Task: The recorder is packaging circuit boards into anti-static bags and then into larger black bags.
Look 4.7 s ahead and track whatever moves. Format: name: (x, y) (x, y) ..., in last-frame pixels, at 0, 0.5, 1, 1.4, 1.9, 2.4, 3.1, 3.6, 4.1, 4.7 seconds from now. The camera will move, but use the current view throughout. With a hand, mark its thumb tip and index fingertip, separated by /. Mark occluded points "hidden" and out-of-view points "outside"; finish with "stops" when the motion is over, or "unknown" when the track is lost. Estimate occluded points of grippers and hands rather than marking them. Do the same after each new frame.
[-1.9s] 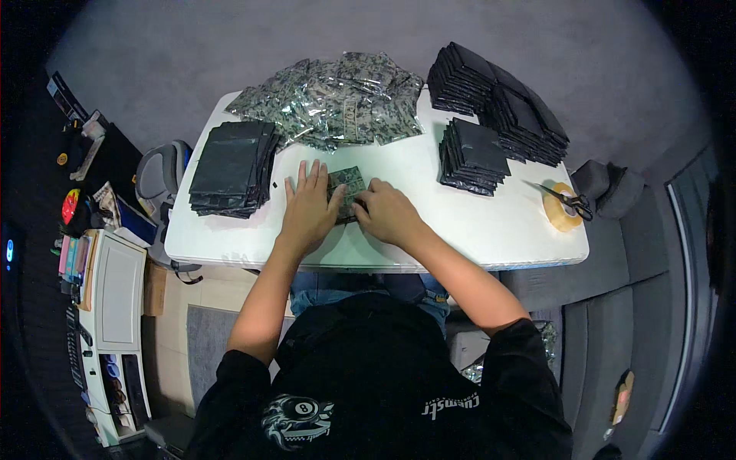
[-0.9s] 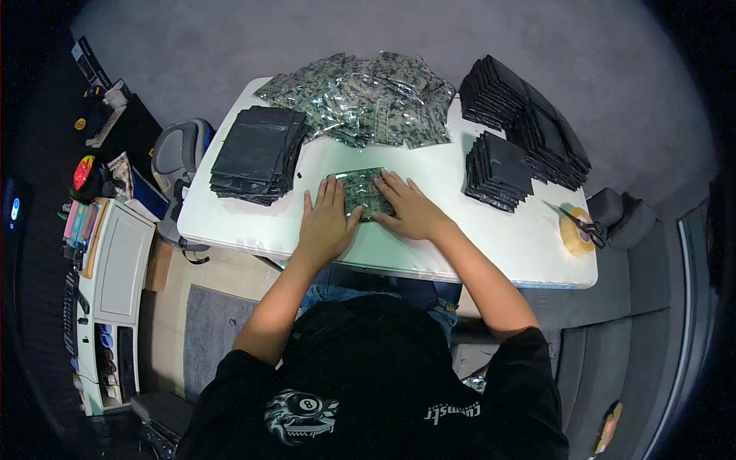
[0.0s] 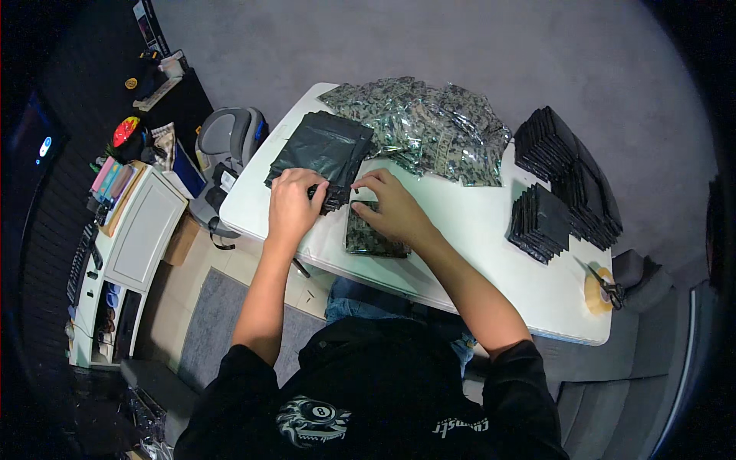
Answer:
green patterned item in a clear plastic bag: (375, 230) (375, 230) (375, 230) (375, 230) (375, 230) (375, 230) (380, 227) (388, 229) (400, 232) (402, 248)
black plastic mailer bag: (320, 155) (358, 168) (456, 193) (454, 213) (453, 217) (458, 227) (464, 242) stops
left hand: (324, 188)/(321, 177) (287, 142)/(302, 141) (427, 205)/(428, 194) (438, 215)/(440, 215) (437, 227)/(438, 219) (441, 234)/(435, 214) (405, 237)/(400, 204) (396, 220)/(394, 197) (398, 202)/(398, 194) (410, 217)/(406, 212)
right hand: (358, 209)/(357, 186) (396, 176)/(401, 165) (461, 215)/(470, 213) (444, 232)/(449, 230) (439, 237)/(447, 239) (472, 229)/(477, 239) (431, 232)/(437, 243) (431, 231)/(436, 245) (428, 236)/(436, 244) (429, 227)/(435, 233)

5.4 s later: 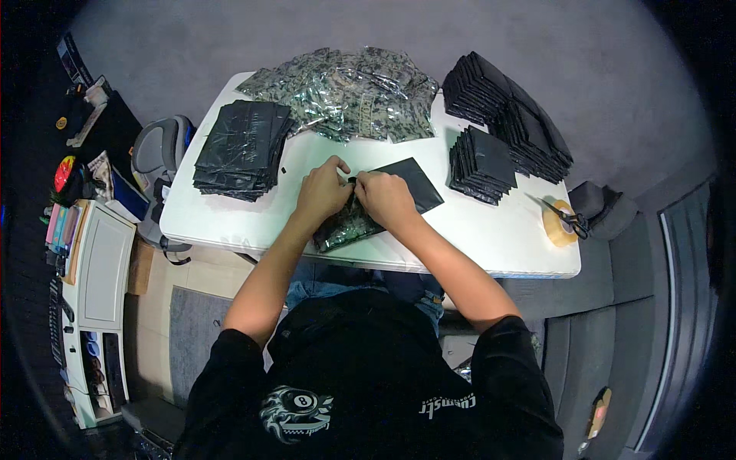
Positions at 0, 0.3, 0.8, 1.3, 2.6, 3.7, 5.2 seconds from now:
green patterned item in a clear plastic bag: (344, 223) (341, 215) (342, 210) (356, 208) hidden hidden hidden
black plastic mailer bag: (398, 191) (397, 189) (399, 189) (396, 189) (401, 203) (399, 142) (366, 190)
left hand: (347, 183)/(343, 170) (332, 194)/(325, 170) (338, 229)/(328, 203) (347, 210)/(345, 199) (368, 195)/(369, 186) (355, 148)/(355, 139) (363, 184)/(346, 151)
right hand: (357, 185)/(365, 186) (361, 199)/(371, 198) (361, 200)/(368, 201) (359, 195)/(367, 198) (426, 223)/(427, 200) (440, 161)/(443, 152) (374, 180)/(390, 156)

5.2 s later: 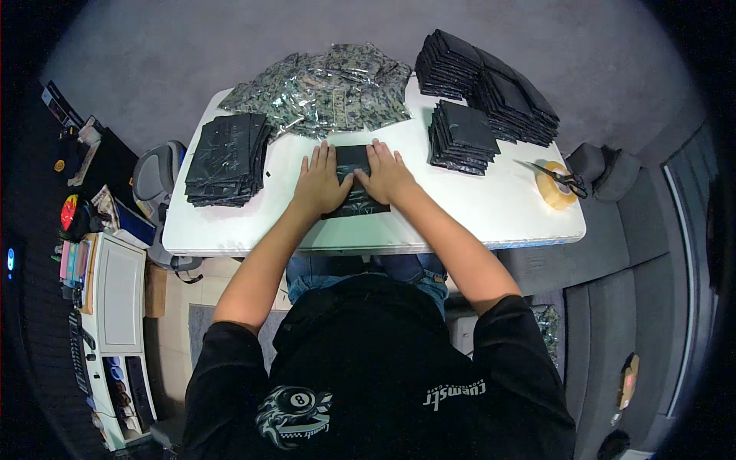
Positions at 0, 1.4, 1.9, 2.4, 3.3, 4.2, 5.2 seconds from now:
black plastic mailer bag: (354, 181) (355, 180) (355, 179) (351, 183) (353, 181) (370, 146) (358, 178)
left hand: (350, 175)/(329, 146) (359, 178)/(340, 149) (339, 183)/(323, 168) (335, 178)/(320, 160) (337, 186)/(324, 160) (361, 120)/(363, 96) (321, 205)/(327, 189)
right hand: (359, 169)/(373, 144) (357, 180)/(364, 149) (371, 182)/(383, 155) (371, 183)/(380, 155) (360, 183)/(365, 153) (358, 128)/(361, 112) (388, 197)/(382, 181)

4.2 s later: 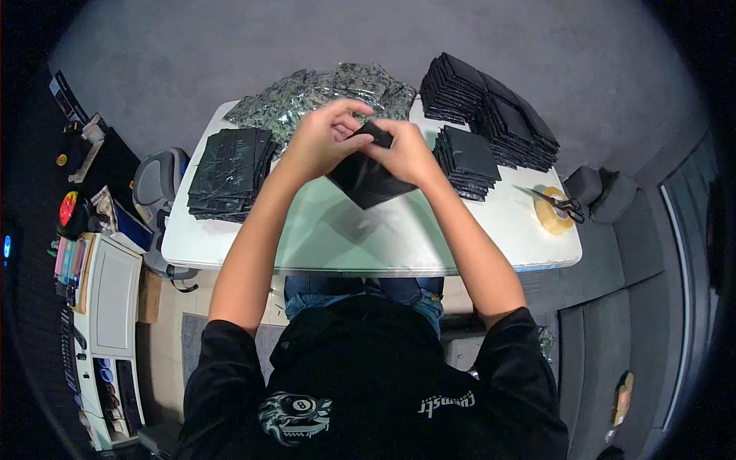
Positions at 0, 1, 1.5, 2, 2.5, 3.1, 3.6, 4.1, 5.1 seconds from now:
black plastic mailer bag: (370, 170) (357, 202) stops
left hand: (362, 144)/(365, 121) (320, 226)/(327, 211) (351, 194)/(346, 169) (354, 201)/(345, 169) (354, 205)/(348, 169) (319, 209)/(319, 196) (247, 258)/(246, 247) (262, 277)/(263, 272) (322, 246)/(336, 194)
right hand: (359, 152)/(363, 136) (386, 221)/(381, 204) (358, 195)/(361, 169) (357, 198)/(362, 170) (356, 200)/(357, 171) (362, 209)/(359, 189) (291, 259)/(292, 256) (308, 266)/(304, 253) (390, 224)/(391, 219)

